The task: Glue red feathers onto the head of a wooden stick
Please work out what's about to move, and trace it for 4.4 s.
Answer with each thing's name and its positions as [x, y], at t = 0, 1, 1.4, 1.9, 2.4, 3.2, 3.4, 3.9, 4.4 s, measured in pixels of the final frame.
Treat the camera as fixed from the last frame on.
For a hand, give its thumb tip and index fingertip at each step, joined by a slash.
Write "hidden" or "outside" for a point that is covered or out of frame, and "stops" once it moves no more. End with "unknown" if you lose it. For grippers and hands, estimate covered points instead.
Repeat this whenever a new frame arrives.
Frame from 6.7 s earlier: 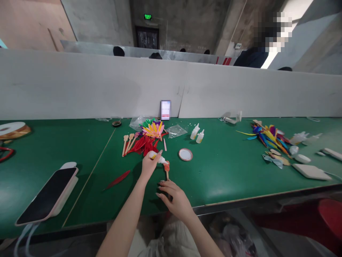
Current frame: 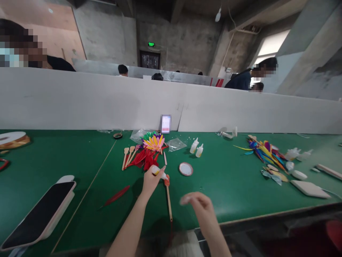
right hand: [186, 196]/[182, 197] [171, 201]/[167, 204] stops

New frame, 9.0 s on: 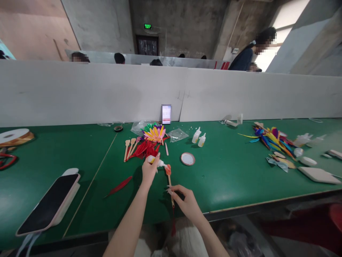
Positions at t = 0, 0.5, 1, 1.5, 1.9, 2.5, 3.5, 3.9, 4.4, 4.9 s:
small white glue bottle with yellow label: [156, 161] [157, 162] [160, 163] [157, 163] [160, 164] [160, 163] [163, 163] [160, 162] [158, 161] [157, 161]
left hand: [160, 156]/[157, 163] [160, 157]/[157, 163] [163, 158]/[159, 164] [162, 157]/[158, 164] [165, 159]/[160, 165] [165, 159]/[160, 165] [168, 162]/[164, 164] [165, 159]/[162, 163] [164, 158]/[159, 163] [161, 157]/[158, 163]

